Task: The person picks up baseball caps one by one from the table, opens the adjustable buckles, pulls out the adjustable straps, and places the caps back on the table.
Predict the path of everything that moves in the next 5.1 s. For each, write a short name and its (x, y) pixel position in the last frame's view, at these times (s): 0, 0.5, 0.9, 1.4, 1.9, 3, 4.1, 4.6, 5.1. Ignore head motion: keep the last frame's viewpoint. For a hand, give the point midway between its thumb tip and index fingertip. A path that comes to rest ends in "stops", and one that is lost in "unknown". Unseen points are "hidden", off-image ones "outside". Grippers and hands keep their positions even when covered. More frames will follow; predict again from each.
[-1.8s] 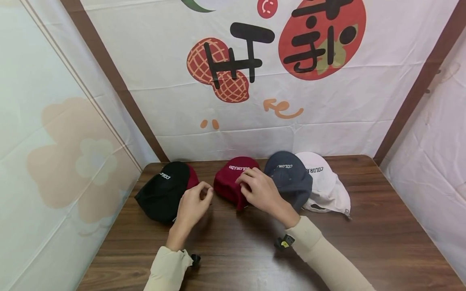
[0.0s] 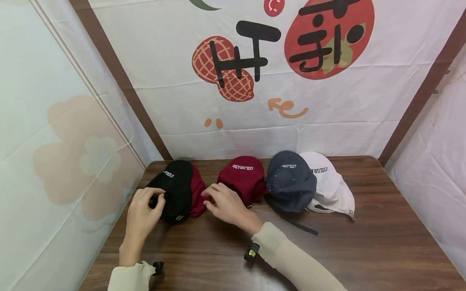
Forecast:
black baseball cap: (170, 192) (170, 192) (170, 192) (172, 192) (174, 193) (174, 195) (177, 189) (187, 187) (190, 188)
left hand: (153, 194) (147, 194) (147, 194) (147, 194) (147, 195) (147, 190) (150, 179) (161, 174) (165, 168)
right hand: (194, 199) (187, 197) (180, 197) (176, 200) (178, 200) (182, 191) (190, 178) (201, 175) (206, 175)

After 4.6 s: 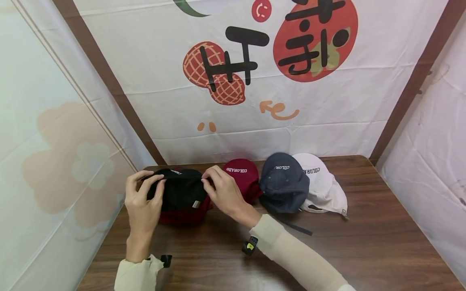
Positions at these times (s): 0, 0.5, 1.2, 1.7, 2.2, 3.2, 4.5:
black baseball cap: (179, 190) (182, 191) (184, 192) (190, 194) (207, 188) (230, 175) (240, 191)
left hand: (153, 178) (157, 172) (158, 167) (162, 168) (184, 187) (202, 183) (211, 168)
right hand: (194, 179) (198, 178) (202, 178) (208, 177) (222, 169) (238, 166) (245, 171)

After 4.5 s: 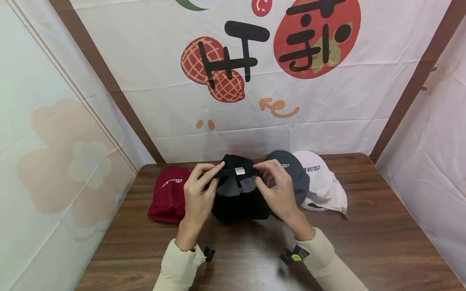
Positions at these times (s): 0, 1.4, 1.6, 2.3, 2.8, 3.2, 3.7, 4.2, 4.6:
black baseball cap: (240, 191) (258, 209) (260, 212) (261, 214) (262, 215) (263, 217) (264, 220) stops
left hand: (210, 168) (236, 173) (241, 174) (256, 174) stops
right hand: (244, 171) (265, 175) (264, 174) (262, 174) (260, 176) (261, 176) (263, 177) stops

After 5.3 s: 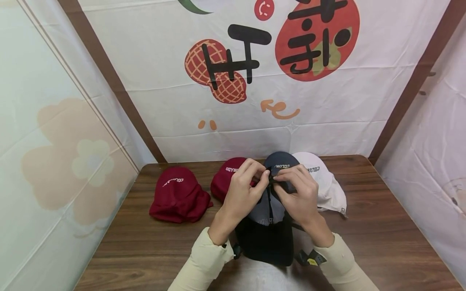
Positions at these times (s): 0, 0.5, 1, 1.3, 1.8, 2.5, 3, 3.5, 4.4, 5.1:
left hand: (259, 174) (258, 173) (250, 169) (251, 168) (258, 181) (255, 177) (255, 178) (253, 180) (250, 177) (249, 178)

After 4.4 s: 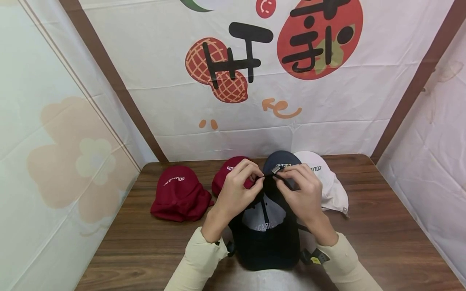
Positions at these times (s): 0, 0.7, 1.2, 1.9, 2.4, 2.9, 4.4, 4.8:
black baseball cap: (264, 224) (265, 224) (267, 226) (268, 221) stops
right hand: (268, 175) (270, 175) (271, 176) (275, 171) (278, 170) (277, 169) (274, 170) (273, 173)

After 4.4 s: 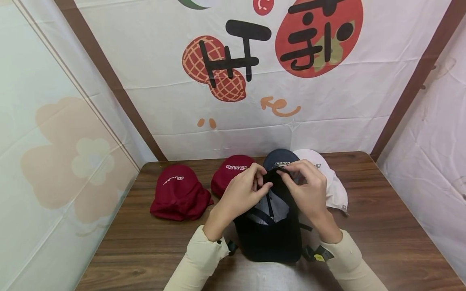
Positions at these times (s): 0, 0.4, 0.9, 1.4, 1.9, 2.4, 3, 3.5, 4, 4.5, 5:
black baseball cap: (268, 217) (267, 219) (268, 221) (262, 215) (258, 211) (254, 209) (249, 208) (245, 198) (244, 187) (248, 176) (249, 173)
left hand: (258, 180) (256, 180) (249, 173) (239, 169) (231, 167) (225, 165) (224, 164) (220, 162) (217, 158) (220, 156) (222, 157)
right hand: (272, 170) (271, 173) (272, 175) (269, 177) (266, 181) (265, 189) (264, 191) (264, 185) (266, 176) (268, 167) (271, 162)

